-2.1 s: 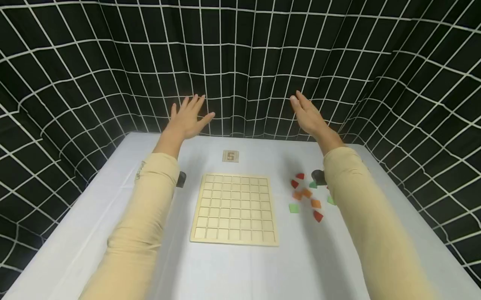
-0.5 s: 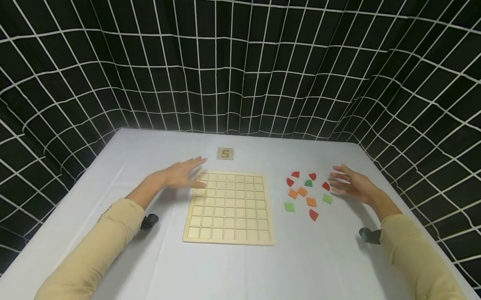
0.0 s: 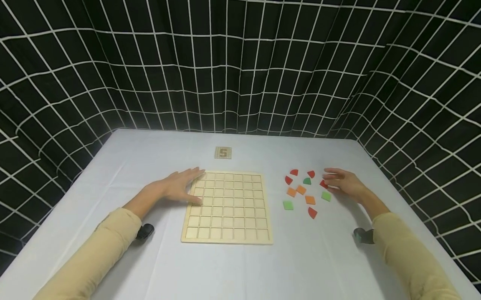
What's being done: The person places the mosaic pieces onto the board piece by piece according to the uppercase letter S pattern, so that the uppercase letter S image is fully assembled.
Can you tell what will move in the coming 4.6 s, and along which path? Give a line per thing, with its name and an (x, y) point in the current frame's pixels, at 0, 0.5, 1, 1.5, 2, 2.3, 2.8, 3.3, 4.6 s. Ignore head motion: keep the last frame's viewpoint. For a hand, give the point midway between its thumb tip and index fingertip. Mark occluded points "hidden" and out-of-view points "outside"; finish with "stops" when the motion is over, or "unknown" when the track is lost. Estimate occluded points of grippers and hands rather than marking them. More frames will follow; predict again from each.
red quarter-circle tile: (323, 184) (319, 182) (317, 181) (319, 181) (315, 174) (309, 173) (287, 171) (269, 174) (241, 180)
right hand: (330, 176) (326, 179) (321, 178) (321, 180) (321, 175) (313, 171) (290, 171) (273, 173) (245, 179)

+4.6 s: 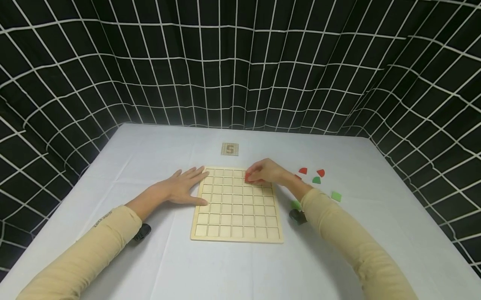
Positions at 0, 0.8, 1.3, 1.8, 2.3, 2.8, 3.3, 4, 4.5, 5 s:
orange square tile: (319, 200) (319, 200) (319, 200) (319, 200) (319, 200) (319, 200) (319, 200) (320, 201) (319, 195) (307, 184)
right hand: (253, 177) (251, 179) (258, 168) (289, 157) (309, 166) (318, 178) (320, 191) (321, 198) (321, 195) (308, 181)

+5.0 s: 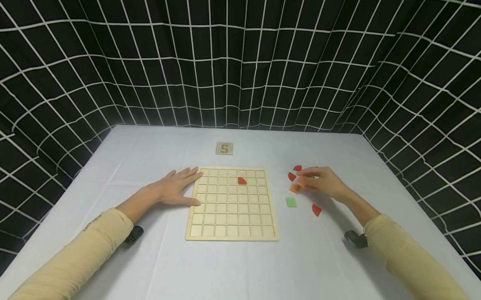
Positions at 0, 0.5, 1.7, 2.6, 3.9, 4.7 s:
orange square tile: (301, 181) (283, 176) (241, 172) (234, 176) (233, 180) (233, 180)
right hand: (302, 178) (286, 173) (243, 171) (235, 175) (235, 170) (269, 145)

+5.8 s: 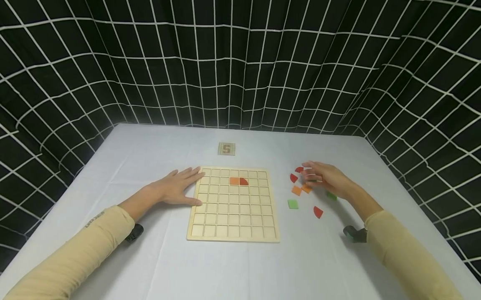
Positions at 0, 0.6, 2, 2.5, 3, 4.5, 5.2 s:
red quarter-circle tile: (318, 212) (318, 212) (319, 214) (317, 211) (315, 197) (257, 172) (232, 173)
right hand: (309, 165) (314, 186) (321, 211) (318, 211) (316, 201) (259, 172) (236, 173)

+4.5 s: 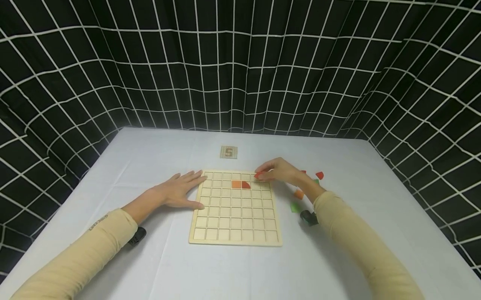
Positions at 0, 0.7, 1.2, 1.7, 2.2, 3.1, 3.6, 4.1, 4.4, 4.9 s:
red quarter-circle tile: (259, 175) (234, 176) (227, 178) (226, 182) stops
right hand: (261, 175) (238, 177) (230, 179) (229, 181) (228, 181) (230, 182) (238, 165) (263, 156) (275, 158) (288, 168)

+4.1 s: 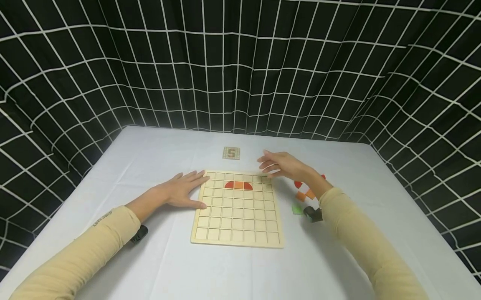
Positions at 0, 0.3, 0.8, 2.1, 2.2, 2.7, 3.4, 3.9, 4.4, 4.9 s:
light green square tile: (297, 210) (297, 210) (297, 210) (297, 210) (297, 210) (297, 210) (298, 209) (289, 197) (268, 194) (249, 192)
right hand: (265, 158) (277, 160) (290, 170) (301, 202) (302, 205) (299, 210) (300, 210) (292, 198) (272, 193) (252, 192)

